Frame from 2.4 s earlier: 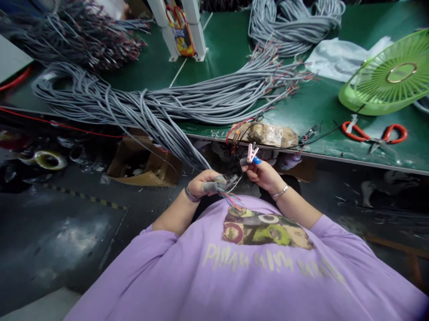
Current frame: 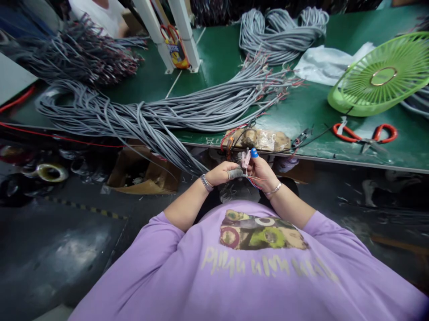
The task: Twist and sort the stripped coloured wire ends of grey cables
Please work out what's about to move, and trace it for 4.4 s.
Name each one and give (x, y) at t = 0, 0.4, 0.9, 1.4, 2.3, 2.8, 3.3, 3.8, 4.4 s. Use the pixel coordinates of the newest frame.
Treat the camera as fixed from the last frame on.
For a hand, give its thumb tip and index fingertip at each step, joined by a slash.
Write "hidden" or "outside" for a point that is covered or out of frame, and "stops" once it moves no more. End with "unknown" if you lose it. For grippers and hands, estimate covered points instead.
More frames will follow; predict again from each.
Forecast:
grey cable with stripped coloured wire ends: (243, 174) (238, 189) (234, 181) (242, 172) (241, 171) (239, 200) (226, 179) (231, 186) (238, 177)
left hand: (245, 174)/(241, 179) (240, 189)/(233, 193) (229, 180)/(229, 184) (239, 170)/(239, 176) (244, 169)/(241, 173) (237, 197)/(234, 200) (223, 181)/(224, 186) (228, 191)/(230, 195) (238, 182)/(238, 179)
right hand: (252, 146)/(246, 160) (256, 149)/(255, 165) (247, 150)/(245, 162) (250, 144)/(243, 157) (253, 144)/(243, 157) (257, 151)/(253, 165) (237, 186)/(232, 176) (237, 185)/(238, 184) (250, 150)/(248, 164)

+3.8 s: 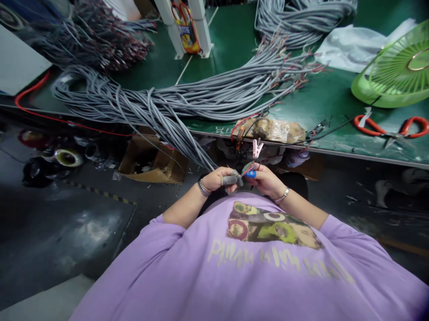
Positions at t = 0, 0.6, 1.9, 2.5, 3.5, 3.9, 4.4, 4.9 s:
grey cable with stripped coloured wire ends: (240, 177) (247, 168) (249, 167) (236, 189) (255, 179) (252, 176) stops
small black wire cutters: (316, 130) (316, 130) (316, 130) (318, 130) (314, 109) (277, 141) stops
left hand: (237, 181)/(238, 185) (247, 172)/(247, 170) (249, 171)/(246, 172) (237, 195)/(238, 192) (253, 182)/(254, 178) (250, 180)/(251, 175) stops
right hand: (246, 175)/(247, 174) (261, 141)/(258, 155) (265, 137)/(257, 152) (307, 138)/(310, 149) (307, 122)/(305, 114) (278, 142)/(287, 152) (273, 144)/(275, 150) (276, 141)/(292, 153)

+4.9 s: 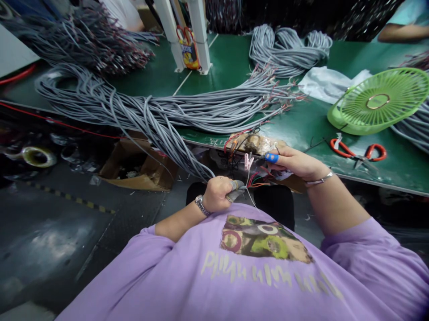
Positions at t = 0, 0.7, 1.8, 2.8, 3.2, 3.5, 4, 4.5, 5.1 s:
grey cable with stripped coloured wire ends: (244, 187) (244, 187) (222, 190) hidden hidden hidden hidden hidden hidden
small black wire cutters: (265, 157) (264, 157) (292, 136) (287, 140) stops
small bunch of grey cables with coloured wire ends: hidden hidden hidden (203, 124) (211, 89) (247, 173) (215, 175) (229, 180) (226, 183)
left hand: (241, 192)/(242, 186) (242, 192)/(243, 186) (219, 195)/(228, 185) (208, 128)/(205, 122) (206, 103)/(196, 108) (243, 177)/(238, 176) (226, 180)/(217, 190) (232, 181)/(228, 178) (225, 185)/(228, 183)
right hand: (266, 157)/(279, 169) (263, 157)/(275, 168) (291, 134)/(296, 128) (289, 142)/(289, 142) (288, 142)/(288, 140) (289, 142)/(289, 139) (291, 149)/(290, 142) (242, 178)/(246, 182) (245, 183)/(243, 182)

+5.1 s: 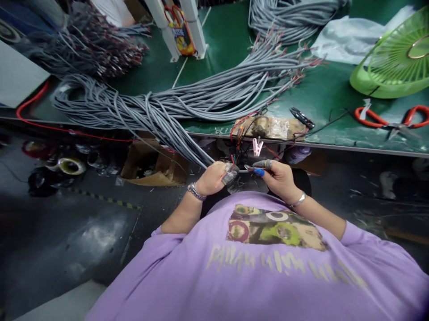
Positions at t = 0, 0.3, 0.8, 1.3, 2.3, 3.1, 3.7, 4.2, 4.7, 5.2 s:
small bunch of grey cables with coloured wire ends: (235, 171) (236, 175) (234, 180) (190, 153) (203, 156) (224, 166) (206, 159) (204, 166) (214, 168) (225, 169)
left hand: (235, 174)/(237, 172) (237, 177)/(236, 177) (235, 182)/(232, 184) (195, 154)/(205, 163) (211, 154)/(213, 161) (228, 165)/(226, 172) (214, 157)/(217, 163) (209, 166)/(214, 170) (222, 170)/(224, 170) (229, 173)/(228, 173)
right hand: (256, 169)/(253, 169) (260, 183)/(256, 179) (243, 183)/(250, 184) (242, 176)/(252, 180) (236, 194)/(246, 197) (235, 165)/(240, 172) (227, 181)/(226, 183) (218, 163)/(219, 153) (233, 163)/(234, 160) (229, 168)/(239, 159)

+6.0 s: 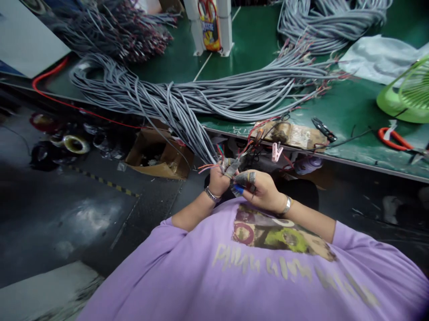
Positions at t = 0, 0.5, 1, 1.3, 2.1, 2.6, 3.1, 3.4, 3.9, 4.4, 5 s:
small bunch of grey cables with coloured wire ends: (229, 168) (230, 166) (233, 166) (233, 168) (220, 164) (251, 165) (261, 164) (262, 167) (260, 167) (245, 181) (257, 163)
left hand: (239, 164)/(237, 169) (235, 168)/(235, 170) (239, 168)/(238, 173) (239, 170)/(238, 172) (229, 164)/(235, 166) (252, 171)/(255, 167) (256, 167)/(259, 164) (254, 171)/(258, 168) (257, 173)/(257, 173) (249, 183)/(252, 181) (262, 170)/(263, 165)
right hand: (240, 188)/(237, 185) (240, 162)/(249, 155) (244, 166)/(250, 161) (242, 168)/(250, 159) (247, 187)/(243, 182) (280, 147)/(272, 162) (283, 137)/(271, 156) (282, 138)/(269, 152) (285, 139)/(271, 154) (285, 144)/(278, 161) (287, 142)/(283, 156)

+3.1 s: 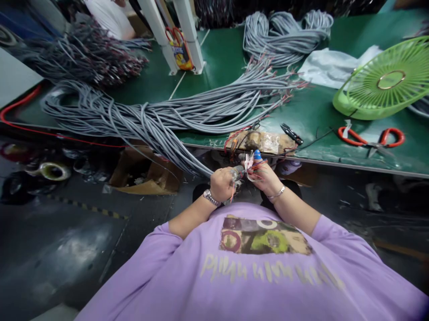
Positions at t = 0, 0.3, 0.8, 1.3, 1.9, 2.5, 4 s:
small bunch of grey cables with coloured wire ends: (239, 173) (241, 175) (240, 176) (226, 192) (236, 172) (239, 172) (227, 182)
left hand: (235, 177)/(238, 173) (235, 180)/(239, 177) (237, 182)/(238, 182) (229, 194)/(233, 191) (241, 179)/(242, 173) (245, 179)/(242, 177) (226, 182)/(225, 179)
right hand: (255, 146)/(248, 164) (254, 147)/(246, 160) (257, 147)/(248, 162) (259, 152)/(255, 168) (258, 150)/(259, 162) (255, 145)/(247, 162) (235, 185)/(235, 187)

